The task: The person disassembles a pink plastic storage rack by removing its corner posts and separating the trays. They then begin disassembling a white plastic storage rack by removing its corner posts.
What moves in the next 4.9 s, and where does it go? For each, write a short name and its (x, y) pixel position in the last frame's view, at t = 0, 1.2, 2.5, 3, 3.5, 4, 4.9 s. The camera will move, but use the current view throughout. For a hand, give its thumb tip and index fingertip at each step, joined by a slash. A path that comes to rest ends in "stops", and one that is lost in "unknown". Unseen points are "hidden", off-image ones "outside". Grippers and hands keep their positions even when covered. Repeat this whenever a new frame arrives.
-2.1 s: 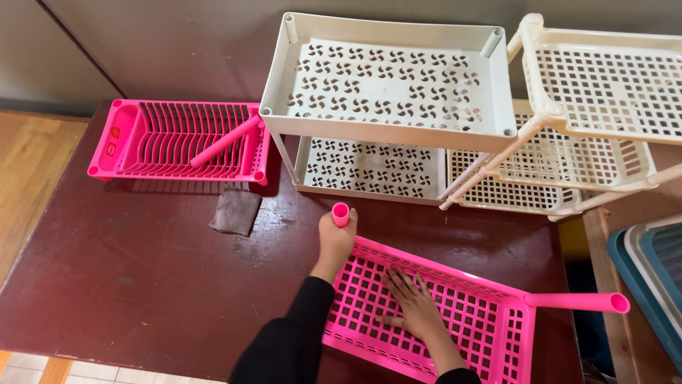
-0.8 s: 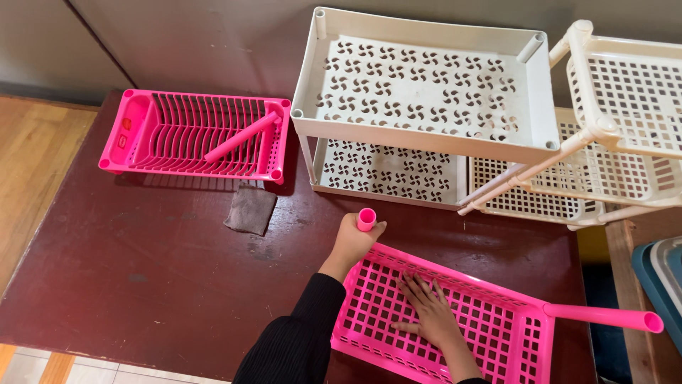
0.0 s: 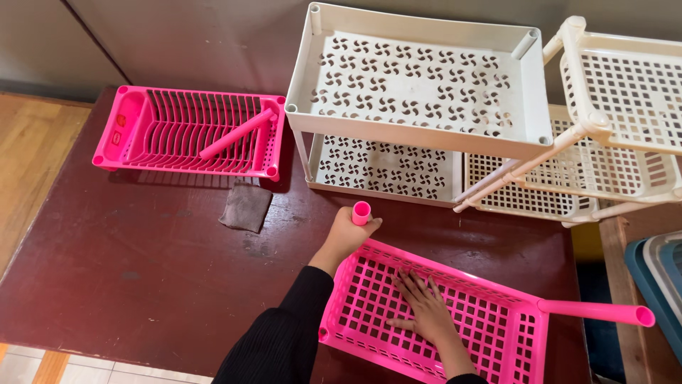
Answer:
pink lattice basket tray: (435, 318) (431, 328) (415, 318) (414, 314) (416, 313) (407, 306) (382, 283)
pink plastic post: (360, 221) (340, 227) (261, 178) (230, 155) (235, 153) stops
pink plastic post: hidden outside outside outside outside outside (517, 361)
left hand: (380, 219)/(367, 231) (355, 210)/(354, 226) (278, 187)/(283, 169) (231, 162)/(229, 146) (263, 177)/(256, 156) (323, 259)/(347, 234) (391, 296)/(388, 264)
right hand: (386, 327)/(396, 278) (386, 334)/(394, 280) (365, 312)/(373, 272) (354, 302)/(369, 266) (354, 301)/(369, 265) (393, 300)/(416, 269) (515, 332)/(520, 334)

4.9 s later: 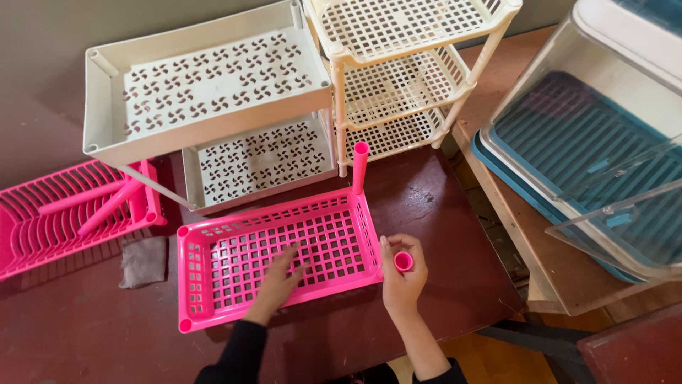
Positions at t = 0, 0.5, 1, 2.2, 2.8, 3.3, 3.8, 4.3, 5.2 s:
pink plastic post: (399, 265) (391, 265) (396, 261) (403, 256) (391, 260) (402, 248) (403, 249) (400, 258) (411, 255)
left hand: (306, 267)/(297, 242) (330, 285)/(311, 247) (329, 283)/(311, 246) (333, 283)/(310, 245) (385, 255)/(389, 226) (385, 262)/(386, 227) (366, 289)/(377, 240) (362, 288)/(372, 226) (368, 288)/(378, 239)
right hand: (382, 241)/(389, 241) (384, 239)/(381, 260) (376, 240)/(386, 263) (379, 245)/(398, 261) (379, 236)/(386, 257) (389, 226)/(392, 244) (382, 236)/(393, 253) (380, 240)/(389, 259) (392, 237)/(401, 255)

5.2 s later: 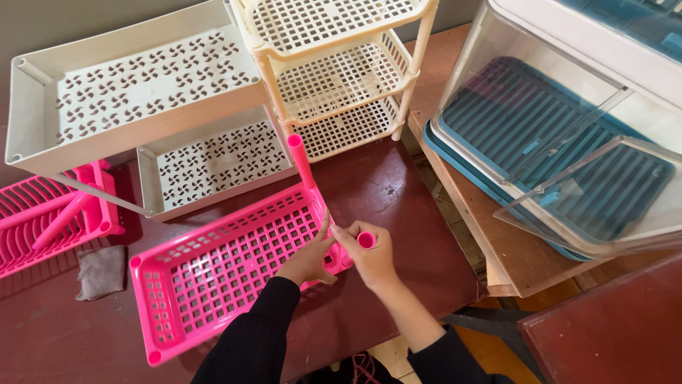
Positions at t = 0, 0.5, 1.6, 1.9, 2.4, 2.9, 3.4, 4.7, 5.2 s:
pink lattice basket tray: (237, 271) (232, 282) (244, 264) (244, 264) (244, 264) (244, 264) (244, 264) (244, 264) (260, 263)
pink plastic post: (358, 246) (344, 250) (315, 231) (277, 236) (180, 250) (116, 253) (101, 241) (74, 226) (74, 226)
left hand: (330, 283)/(339, 235) (344, 279)/(349, 232) (284, 244)/(287, 227) (236, 239)/(247, 244) (122, 250)/(139, 247) (60, 259)/(79, 251) (43, 270)/(49, 256) (128, 265)/(121, 244) (237, 277)/(233, 246)
right hand: (337, 229)/(348, 247) (330, 226)/(343, 244) (351, 204)/(345, 221) (316, 224)/(321, 223) (232, 251)/(238, 248) (174, 244)/(176, 250) (152, 234)/(157, 239) (221, 253)/(225, 245) (314, 248)/(330, 227)

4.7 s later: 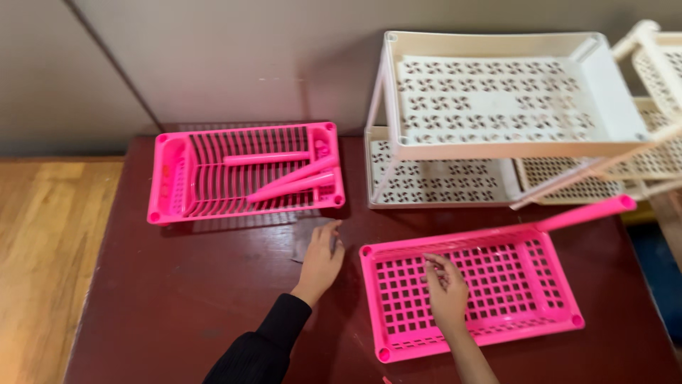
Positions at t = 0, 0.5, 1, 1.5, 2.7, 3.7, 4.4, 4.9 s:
pink lattice basket tray: (469, 290) (461, 288) (468, 296) (458, 298) stops
pink plastic post: (585, 214) (585, 214) (585, 214) (596, 228) (591, 231) (587, 229) (591, 233) (593, 232)
left hand: (340, 245)/(339, 223) (417, 288)/(422, 257) (454, 271)/(461, 237) (447, 285)/(445, 236) stops
right hand: (429, 266)/(428, 257) (500, 288)/(521, 272) (489, 305)/(521, 267) (553, 215)/(552, 219) (542, 217)/(554, 234) (546, 210)/(550, 229) (550, 213)/(552, 235) (543, 221)/(556, 238)

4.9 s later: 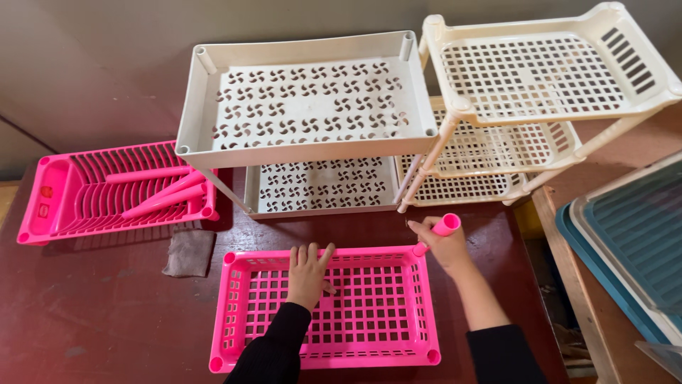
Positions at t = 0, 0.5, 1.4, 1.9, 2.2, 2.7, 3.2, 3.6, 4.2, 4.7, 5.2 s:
pink lattice basket tray: (325, 306) (329, 308) (329, 303) (332, 302) (330, 302) (330, 301) (329, 301) (331, 300) (276, 316) (183, 315) (121, 311)
pink plastic post: (439, 233) (450, 239) (456, 244) (463, 240) (453, 242) (458, 239) (422, 266) (450, 285) (389, 307) (289, 319) (224, 318)
left hand: (335, 292)/(331, 244) (338, 294)/(339, 239) (339, 289)/(344, 242) (339, 287)/(344, 241) (341, 289)/(345, 241) (341, 288)/(345, 240) (342, 287)/(343, 239) (339, 290)/(343, 241) (259, 270)/(278, 247) (168, 268)/(186, 248) (124, 269)/(129, 245)
right hand: (414, 223)/(426, 239) (440, 214)/(439, 232) (452, 213)/(446, 234) (447, 216)/(455, 237) (442, 216)/(440, 237) (451, 207)/(450, 228) (409, 250)/(411, 249) (460, 260)/(458, 266) (412, 283)/(395, 299) (307, 293)/(293, 309) (235, 293)/(226, 314)

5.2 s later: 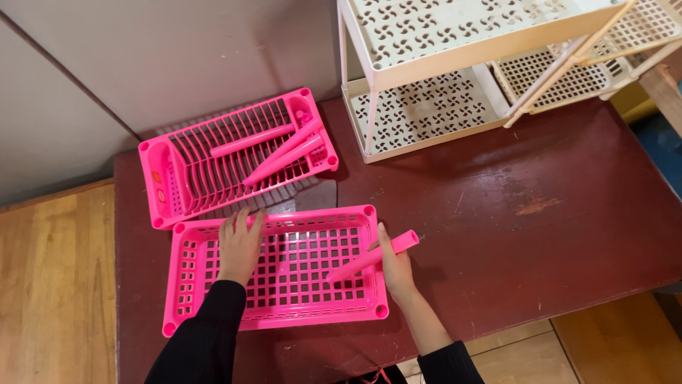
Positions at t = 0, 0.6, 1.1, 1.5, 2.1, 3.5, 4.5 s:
pink lattice basket tray: (277, 270) (278, 264) (283, 260) (277, 263) (279, 270) (290, 268) (303, 267)
pink plastic post: (373, 256) (350, 271) (281, 240) (261, 202) (258, 190) (251, 187) (251, 187)
left hand: (256, 237)/(259, 212) (326, 287)/(327, 260) (263, 261)/(257, 242) (241, 220)/(238, 202) (240, 204)/(239, 186) (272, 265)/(252, 237) (256, 250)/(254, 228)
right hand: (382, 229)/(373, 252) (347, 261)/(348, 260) (338, 319)/(336, 299) (324, 322)/(329, 291) (315, 331)/(325, 286) (326, 336)/(343, 269) (354, 270)/(376, 236)

